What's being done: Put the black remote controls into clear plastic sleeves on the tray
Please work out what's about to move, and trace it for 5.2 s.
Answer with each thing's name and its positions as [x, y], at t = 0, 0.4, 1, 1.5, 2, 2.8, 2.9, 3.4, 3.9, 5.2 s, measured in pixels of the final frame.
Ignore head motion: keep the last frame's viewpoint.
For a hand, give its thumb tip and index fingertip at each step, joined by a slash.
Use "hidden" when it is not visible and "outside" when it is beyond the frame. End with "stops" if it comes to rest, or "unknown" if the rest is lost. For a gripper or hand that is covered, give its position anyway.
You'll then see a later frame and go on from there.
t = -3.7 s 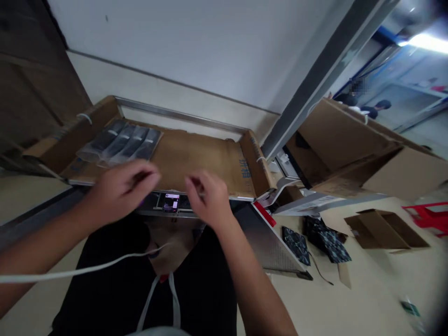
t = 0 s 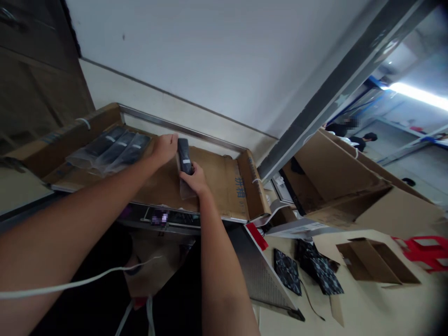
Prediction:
black remote control: [185, 159] [200, 158] [196, 161] [205, 160] [217, 160] [209, 163] [212, 167] [233, 174] [235, 176] [237, 178]
clear plastic sleeve: [186, 167] [199, 158] [194, 145] [189, 107] [186, 156] [176, 170] [176, 170] [176, 171] [175, 170] [168, 167]
left hand: [178, 135]/[178, 147] [211, 128]/[203, 139] [205, 117]/[195, 122] [200, 48]/[180, 55] [181, 120]/[169, 120] [177, 167]/[175, 160] [176, 166]/[175, 160] [175, 166]/[177, 163] [173, 165]/[174, 162] [160, 160]/[159, 155]
right hand: [179, 173]/[184, 167] [185, 168]/[191, 166] [189, 168]/[194, 166] [199, 168]/[206, 160] [206, 167]/[213, 162] [204, 170]/[214, 162] [208, 173]/[217, 166] [231, 181]/[232, 176] [233, 181]/[230, 177] [219, 179]/[216, 178]

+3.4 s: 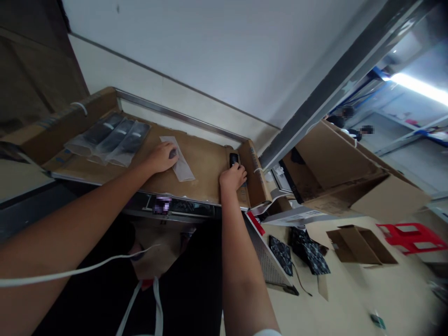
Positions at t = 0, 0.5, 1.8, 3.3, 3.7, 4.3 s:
clear plastic sleeve: [178, 160] [177, 159] [170, 155] stops
left hand: [177, 155]/[178, 152] [175, 154]/[176, 151] [161, 149]/[160, 144] [157, 209]/[156, 209] unknown
right hand: [233, 171]/[233, 166] [235, 170]/[231, 167] [221, 169]/[217, 168] stops

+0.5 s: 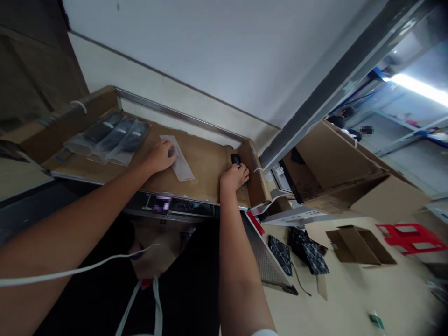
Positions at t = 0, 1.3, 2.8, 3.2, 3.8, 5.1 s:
left hand: [176, 153]/[176, 150] [162, 148]/[161, 143] [157, 208]/[156, 208] unknown
right hand: [235, 170]/[232, 167] [221, 169]/[218, 168] stops

